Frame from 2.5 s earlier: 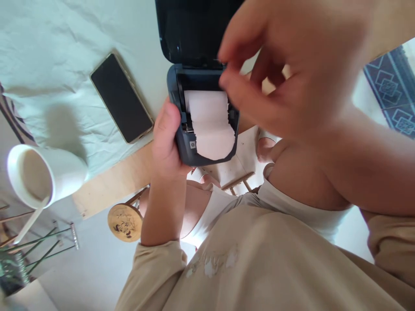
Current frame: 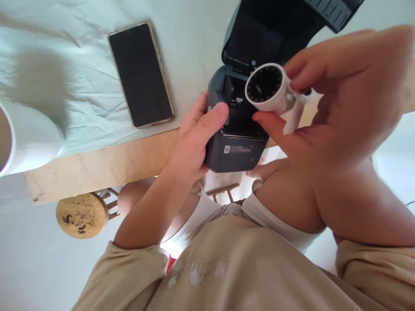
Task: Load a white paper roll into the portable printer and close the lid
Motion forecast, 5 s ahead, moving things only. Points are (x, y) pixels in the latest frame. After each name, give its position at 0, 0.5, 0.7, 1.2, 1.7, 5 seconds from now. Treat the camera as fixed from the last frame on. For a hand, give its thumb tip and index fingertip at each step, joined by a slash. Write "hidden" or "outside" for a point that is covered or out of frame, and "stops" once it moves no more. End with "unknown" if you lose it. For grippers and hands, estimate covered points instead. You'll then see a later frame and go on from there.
black portable label printer: (237, 121) (242, 119) (243, 122) (248, 120) stops
white paper roll with wide black core: hidden (249, 123) (250, 124) (255, 151) (248, 148) (346, 88)
left hand: (225, 95)/(234, 89) (241, 145)/(226, 70) (234, 150)/(226, 71) (244, 146)/(231, 80) (239, 130)/(230, 84) (230, 96)/(238, 85)

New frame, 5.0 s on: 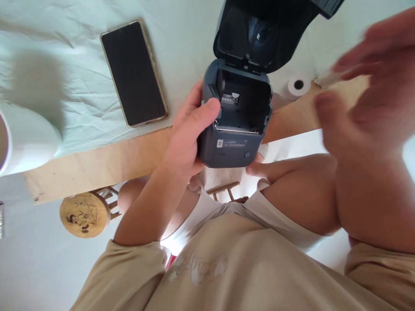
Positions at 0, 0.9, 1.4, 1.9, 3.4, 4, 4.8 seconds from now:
white paper roll with narrow core: (292, 90) (262, 109) (240, 123) (246, 127) (241, 154) (243, 149) (250, 117)
left hand: (215, 91)/(225, 80) (217, 96)/(224, 83) (229, 116)/(216, 70) (235, 141)/(218, 69) (220, 103)/(223, 81) (197, 90)/(229, 94) (220, 91)/(229, 76)

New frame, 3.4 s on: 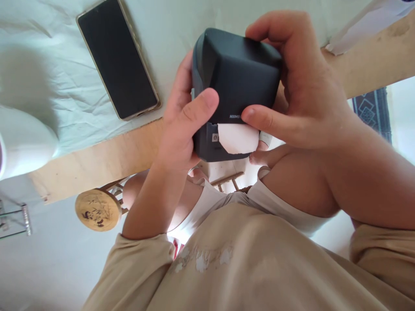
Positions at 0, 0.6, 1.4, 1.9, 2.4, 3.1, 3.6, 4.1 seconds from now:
black portable label printer: (235, 95) (236, 95) (236, 100) (240, 106) (234, 101) (234, 103) (233, 100) (229, 101)
white paper roll with narrow core: (238, 136) (241, 132) (248, 89) (248, 98) hidden (307, 26) stops
left hand: (211, 78)/(213, 49) (184, 66)/(222, 67) (211, 62)/(221, 42) (222, 79)/(234, 51) (207, 68)/(220, 43) (210, 68)/(221, 49) (209, 70)/(221, 49) (217, 84)/(218, 50)

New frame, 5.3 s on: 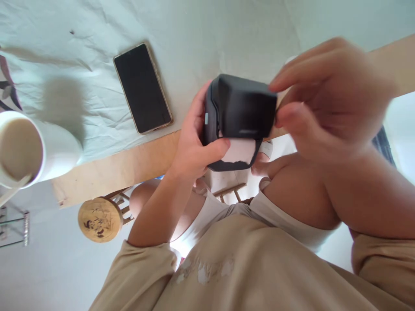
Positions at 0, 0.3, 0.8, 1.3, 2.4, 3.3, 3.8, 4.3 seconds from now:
white paper roll with wide black core: (239, 149) (237, 151) (238, 148) (239, 148) (246, 118) (320, 62) (346, 43) (344, 45)
left hand: (234, 138)/(222, 87) (235, 124)/(222, 88) (234, 122)/(224, 88) (212, 102)/(226, 86) (226, 112)/(231, 84) (224, 110)/(229, 87) (226, 110)/(229, 86) (213, 100)/(222, 83)
right hand: (265, 121)/(260, 97) (250, 130)/(246, 85) (246, 129)/(241, 88) (247, 131)/(243, 89) unknown

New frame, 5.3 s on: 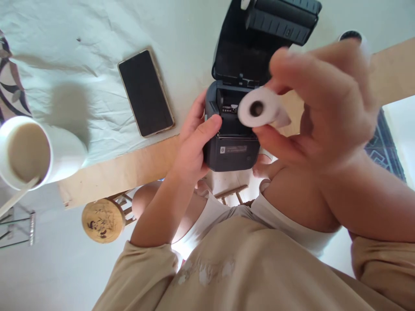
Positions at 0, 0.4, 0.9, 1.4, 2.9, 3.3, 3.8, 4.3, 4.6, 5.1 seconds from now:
white paper roll with narrow core: (263, 109) (242, 112) (237, 125) (241, 131) (237, 151) (239, 148) (235, 146) (245, 122) (242, 124) (257, 110)
left hand: (219, 110)/(222, 88) (223, 113)/(225, 92) (233, 139)/(222, 90) (236, 145)/(220, 87) (233, 126)/(223, 93) (205, 102)/(221, 88) (205, 104)/(219, 87) (228, 113)/(230, 88) (227, 117)/(230, 89) (215, 105)/(217, 85)
right hand: (257, 124)/(256, 76) (255, 118)/(255, 118) (235, 162)/(241, 154) (296, 89)/(303, 32) (243, 138)/(241, 87) (254, 129)/(251, 82) (249, 144)/(249, 87) (271, 104)/(267, 99) (244, 126)/(248, 118) unknown

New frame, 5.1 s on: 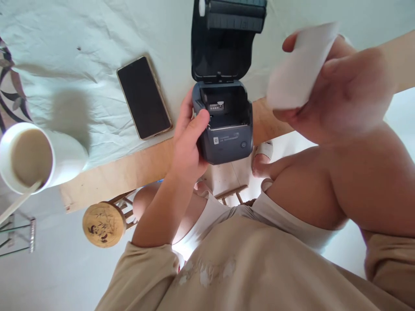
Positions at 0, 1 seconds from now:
white paper roll with narrow core: (250, 110) (276, 85)

